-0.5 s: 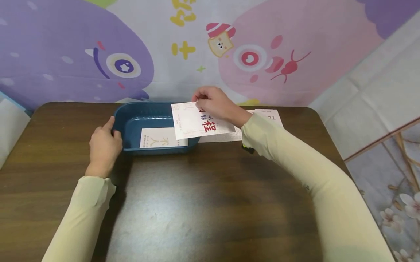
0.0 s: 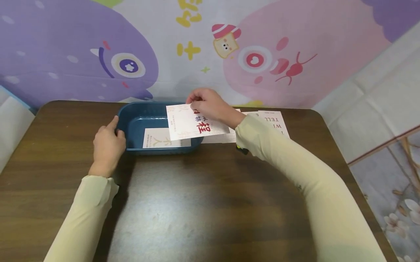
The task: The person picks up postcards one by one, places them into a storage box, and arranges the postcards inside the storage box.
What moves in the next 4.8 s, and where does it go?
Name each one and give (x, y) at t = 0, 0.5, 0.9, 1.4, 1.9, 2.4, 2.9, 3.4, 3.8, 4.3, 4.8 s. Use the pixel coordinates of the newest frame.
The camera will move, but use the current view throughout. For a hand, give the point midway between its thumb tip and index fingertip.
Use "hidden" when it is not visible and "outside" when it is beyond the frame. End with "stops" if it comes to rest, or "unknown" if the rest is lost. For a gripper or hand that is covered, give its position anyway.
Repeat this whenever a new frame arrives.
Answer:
white postcard with large red Chinese calligraphy: (197, 120) (189, 120) (183, 120) (177, 121) (173, 122) (168, 125) (166, 125) (164, 126) (164, 128) (165, 132) (166, 136)
right hand: (189, 106) (181, 106) (175, 106) (170, 107) (166, 107) (162, 111) (160, 112) (159, 113) (159, 115) (160, 119) (161, 123)

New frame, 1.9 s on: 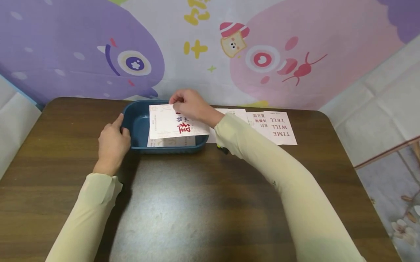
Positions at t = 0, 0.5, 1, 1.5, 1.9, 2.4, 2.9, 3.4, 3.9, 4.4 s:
white postcard with large red Chinese calligraphy: (178, 121) (174, 124) (171, 124) (170, 125) (169, 127) (170, 131) (171, 135) (172, 137) stops
right hand: (172, 106) (168, 110) (166, 110) (164, 112) (164, 114) (165, 118) (166, 122) (168, 125) stops

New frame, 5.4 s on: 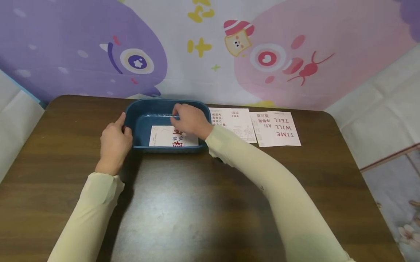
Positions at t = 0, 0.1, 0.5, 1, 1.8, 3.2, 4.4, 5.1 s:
right hand: (173, 119) (175, 117) (184, 113) (197, 111) (220, 111) (248, 116) (283, 126) (287, 132)

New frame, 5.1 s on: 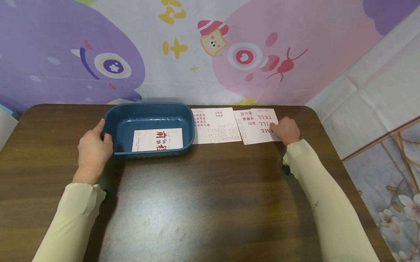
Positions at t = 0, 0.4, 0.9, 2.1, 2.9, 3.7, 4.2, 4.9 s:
white TIME WILL TELL postcard: (266, 124) (267, 125) (267, 124) (269, 124) (260, 129) (244, 129) (237, 129) (226, 128)
right hand: (271, 128) (270, 127) (270, 126) (279, 124) (261, 118) (239, 114) (231, 113) (221, 112)

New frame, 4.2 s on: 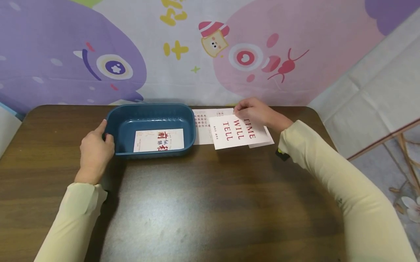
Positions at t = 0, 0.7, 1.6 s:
white TIME WILL TELL postcard: (238, 130) (227, 129) (218, 125)
right hand: (232, 114) (222, 112) (214, 109)

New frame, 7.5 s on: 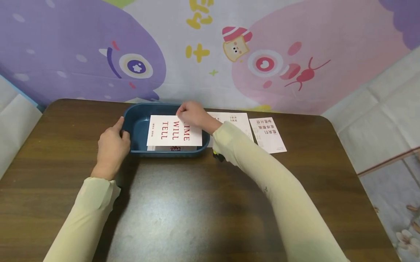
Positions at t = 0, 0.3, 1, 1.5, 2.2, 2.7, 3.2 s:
white TIME WILL TELL postcard: (175, 130) (175, 132) (171, 135) (171, 138) (172, 141) stops
right hand: (178, 115) (177, 117) (175, 121) (174, 123) (175, 128) stops

